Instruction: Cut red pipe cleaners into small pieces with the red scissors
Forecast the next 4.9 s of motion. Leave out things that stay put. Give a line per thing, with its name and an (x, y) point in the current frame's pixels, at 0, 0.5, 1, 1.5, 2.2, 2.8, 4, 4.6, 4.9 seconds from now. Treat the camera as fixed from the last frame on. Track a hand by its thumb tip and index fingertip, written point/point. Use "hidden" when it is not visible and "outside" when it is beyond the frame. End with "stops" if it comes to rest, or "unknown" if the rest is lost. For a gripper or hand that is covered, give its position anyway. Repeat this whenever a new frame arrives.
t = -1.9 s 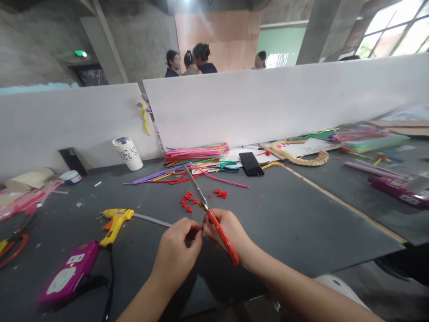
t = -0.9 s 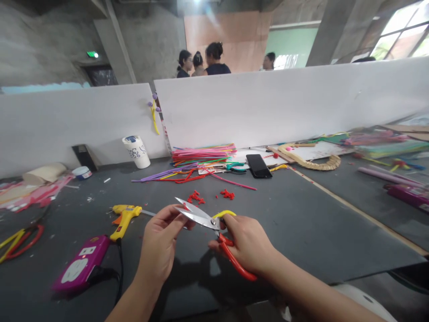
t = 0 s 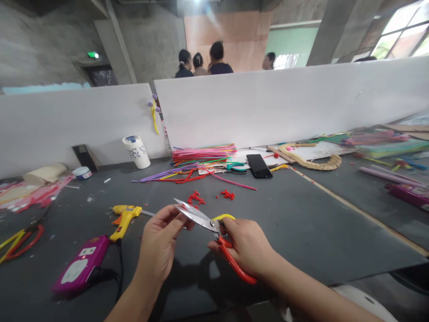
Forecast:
red and yellow handled scissors: (217, 229) (216, 228) (227, 213) (217, 216) (217, 213) (222, 209) (215, 227) stops
small red pipe cleaner piece: (184, 207) (183, 206) (207, 227) (213, 234) (211, 230) (210, 226) (182, 206) stops
left hand: (187, 213)/(187, 213) (185, 213)/(185, 211) (208, 227)/(208, 231) (212, 237)/(215, 238) (208, 236)/(212, 236) (211, 226)/(211, 233) (182, 211)/(182, 209) stops
right hand: (209, 245)/(222, 235) (209, 244)/(224, 238) (217, 225)/(220, 230) (221, 235)/(221, 235) (216, 230)/(216, 231) (214, 225)/(215, 228) (210, 238)/(226, 234) stops

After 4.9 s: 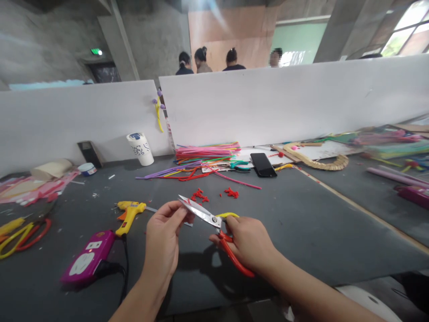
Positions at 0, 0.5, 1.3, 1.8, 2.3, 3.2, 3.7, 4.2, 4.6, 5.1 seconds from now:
red and yellow handled scissors: (219, 225) (219, 225) (224, 210) (226, 208) (226, 207) (228, 206) (228, 206) (227, 208) (227, 208) (239, 189)
small red pipe cleaner piece: (188, 203) (187, 203) (217, 228) (219, 230) (218, 229) (217, 223) (215, 222) (218, 228) (219, 231) hidden
left hand: (187, 207)/(188, 205) (186, 206)/(186, 204) (217, 231)/(217, 233) (219, 232)/(221, 236) (218, 231)/(218, 231) (215, 224)/(219, 228) (216, 225)/(214, 230) (218, 230)/(221, 232) (218, 230)/(219, 231) (207, 221)/(207, 226)
right hand: (213, 233)/(229, 233) (214, 233)/(231, 234) (222, 227)/(223, 229) (221, 226)/(221, 227) (220, 225)/(221, 228) (221, 222)/(220, 225) (219, 221)/(220, 224) (222, 226)/(221, 227) (221, 226)/(221, 228) (237, 194)/(241, 200)

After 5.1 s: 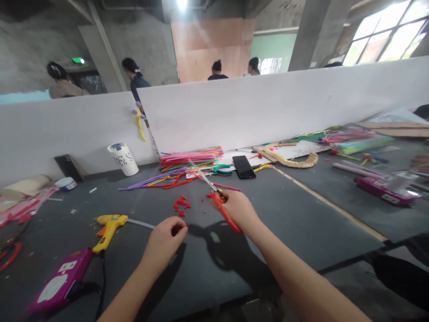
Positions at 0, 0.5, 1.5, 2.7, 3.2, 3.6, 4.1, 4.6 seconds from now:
red and yellow handled scissors: (216, 194) (221, 189) (214, 195) (196, 212) (196, 211) (203, 203) (193, 217) (196, 218)
small red pipe cleaner piece: hidden hidden (184, 206) (191, 232) (192, 231) (196, 220) (191, 232) (177, 221)
left hand: (185, 229)/(186, 234) (205, 199)/(203, 194) (184, 213)/(185, 217) (192, 234)/(192, 237) (193, 230)/(193, 239) (193, 233)/(189, 248) (192, 234)/(193, 236) (177, 222)/(177, 221)
right hand: (213, 199)/(219, 205) (223, 192)/(229, 198) (214, 199)/(224, 206) (194, 229)/(194, 229) (192, 230)/(194, 230) (196, 219)/(199, 220) (198, 233)/(196, 233) (192, 227)/(204, 227)

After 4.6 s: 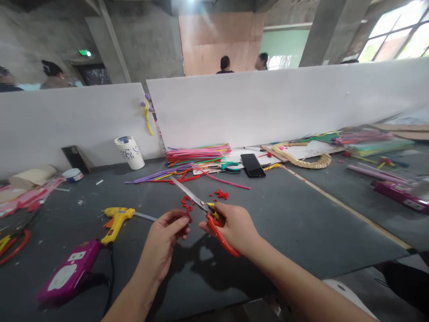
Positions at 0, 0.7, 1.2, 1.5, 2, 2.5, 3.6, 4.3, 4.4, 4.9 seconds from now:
red and yellow handled scissors: (208, 214) (206, 229) (210, 225) (207, 228) (205, 228) (201, 229) (201, 230) (210, 216) (212, 212) (209, 213)
small red pipe cleaner piece: (189, 216) (171, 209) (173, 208) (171, 208) (169, 207) (166, 206) (166, 206) (198, 223) (204, 229) (205, 235)
left hand: (189, 217)/(188, 216) (173, 212)/(173, 210) (172, 212)/(172, 209) (170, 211)/(171, 208) (170, 212)/(171, 208) (168, 211)/(168, 209) (167, 210)/(168, 208) (199, 224)/(199, 226) (205, 229)/(205, 234) (208, 236)/(207, 242)
right hand: (204, 223)/(216, 224) (198, 247)/(214, 234) (202, 235)/(216, 235) (202, 240)/(216, 235) (201, 240)/(215, 235) (196, 241)/(210, 237) (196, 240)/(212, 238) (206, 230)/(212, 234) (208, 229)/(209, 231) (209, 232)/(208, 232)

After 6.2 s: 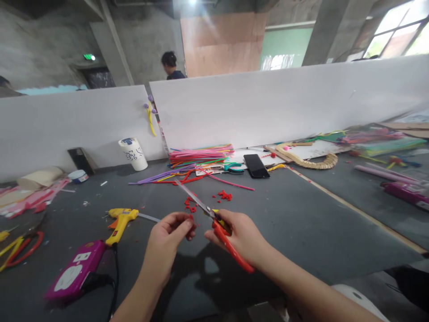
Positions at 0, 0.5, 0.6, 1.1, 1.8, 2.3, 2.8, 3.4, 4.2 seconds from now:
red and yellow handled scissors: (214, 220) (209, 229) (208, 229) (208, 229) (207, 230) (207, 231) (207, 231) (213, 233) (212, 232)
small red pipe cleaner piece: (191, 218) (175, 209) stops
left hand: (193, 220)/(192, 222) (180, 214)/(182, 214) (179, 214)/(180, 214) (176, 215)/(176, 216) (175, 215)/(176, 214) (175, 213)/(176, 212) (174, 213)/(175, 211) (177, 215)/(178, 214) (178, 215)/(178, 212)
right hand: (207, 233)/(219, 232) (208, 240)/(219, 232) (207, 240)/(219, 233) (206, 239)/(219, 232) (205, 238)/(218, 233) (204, 239)/(219, 235) (204, 240)/(219, 238) (207, 249)/(220, 240) (207, 243)/(219, 238)

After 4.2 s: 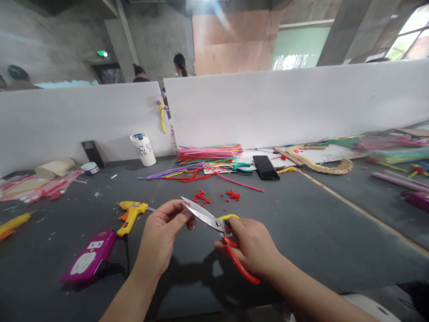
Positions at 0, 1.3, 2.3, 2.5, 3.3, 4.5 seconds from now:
red and yellow handled scissors: (223, 230) (229, 214) (223, 215) (225, 213) (222, 230) (221, 229)
small red pipe cleaner piece: (187, 205) (219, 234) (219, 233) (217, 230) (190, 204) (189, 202)
left hand: (192, 211)/(192, 208) (222, 238)/(222, 240) (217, 237)/(221, 241) (218, 233)/(219, 238) (192, 211)/(192, 209) (191, 210)/(191, 208)
right hand: (218, 241)/(229, 237) (226, 232)/(224, 233) (222, 233)/(222, 232) (219, 227)/(223, 230) (216, 248)/(226, 233) (220, 238)/(233, 239)

